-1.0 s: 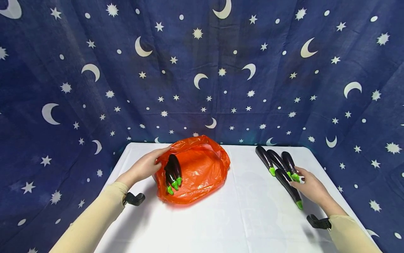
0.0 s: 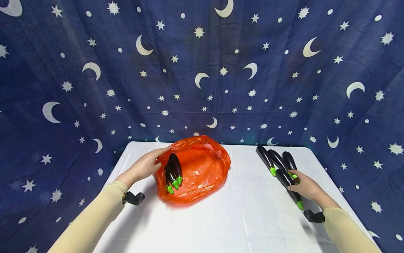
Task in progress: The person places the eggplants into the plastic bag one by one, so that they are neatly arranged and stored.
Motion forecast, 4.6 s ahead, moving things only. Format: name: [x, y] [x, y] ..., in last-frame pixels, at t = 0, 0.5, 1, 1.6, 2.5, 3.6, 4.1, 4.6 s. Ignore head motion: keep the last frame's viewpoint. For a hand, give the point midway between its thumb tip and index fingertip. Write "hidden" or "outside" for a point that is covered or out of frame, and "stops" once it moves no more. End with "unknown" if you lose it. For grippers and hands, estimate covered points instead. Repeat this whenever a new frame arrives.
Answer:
dark purple eggplant: [290, 188] [290, 188] [290, 189] [290, 190] [291, 190] [279, 170] [255, 160] [231, 159]
right hand: [292, 180] [291, 181] [291, 182] [292, 183] [293, 185] [280, 165] [258, 155] [233, 154]

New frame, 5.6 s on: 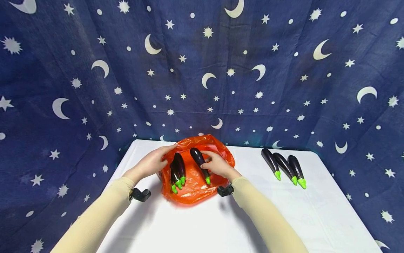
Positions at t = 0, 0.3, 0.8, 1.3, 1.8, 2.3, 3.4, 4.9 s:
dark purple eggplant: [201, 164] [195, 164] [189, 164] stops
right hand: [201, 160] [196, 159] [189, 159] [188, 160] [187, 162] [187, 163] [192, 166] [265, 158]

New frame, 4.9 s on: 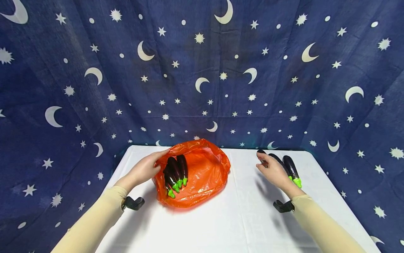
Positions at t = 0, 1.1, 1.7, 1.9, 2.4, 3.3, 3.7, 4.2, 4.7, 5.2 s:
right hand: [259, 159] [288, 162] [295, 166] [299, 167] [301, 168] [298, 167] [298, 168] [304, 171] stops

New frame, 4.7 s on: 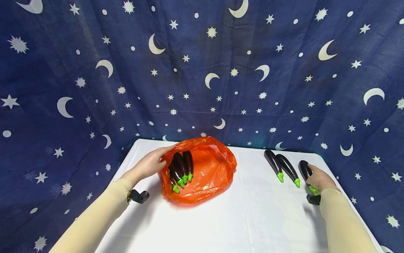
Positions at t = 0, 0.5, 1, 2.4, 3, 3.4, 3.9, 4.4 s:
dark purple eggplant: [307, 175] [307, 175] [307, 175] [277, 149] [257, 152] [243, 157] [223, 164] [210, 165]
right hand: [313, 175] [313, 175] [313, 175] [281, 147] [261, 150] [246, 156] [225, 164] [211, 164]

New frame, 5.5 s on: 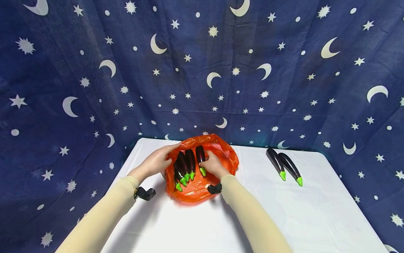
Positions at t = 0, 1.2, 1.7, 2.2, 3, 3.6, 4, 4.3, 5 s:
right hand: [202, 158] [200, 157] [201, 158] [204, 158] [256, 154] [292, 155] [301, 161] [301, 165] [299, 167]

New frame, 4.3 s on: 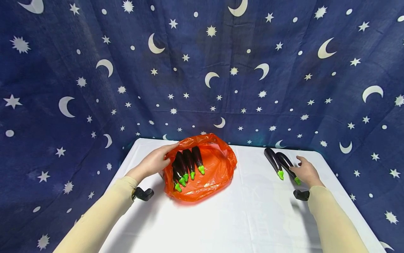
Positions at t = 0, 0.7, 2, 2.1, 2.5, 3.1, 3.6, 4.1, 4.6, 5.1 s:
dark purple eggplant: [288, 166] [288, 166] [287, 165] [287, 165] [288, 165] [287, 164] [287, 164] [287, 164] [291, 164] [297, 159]

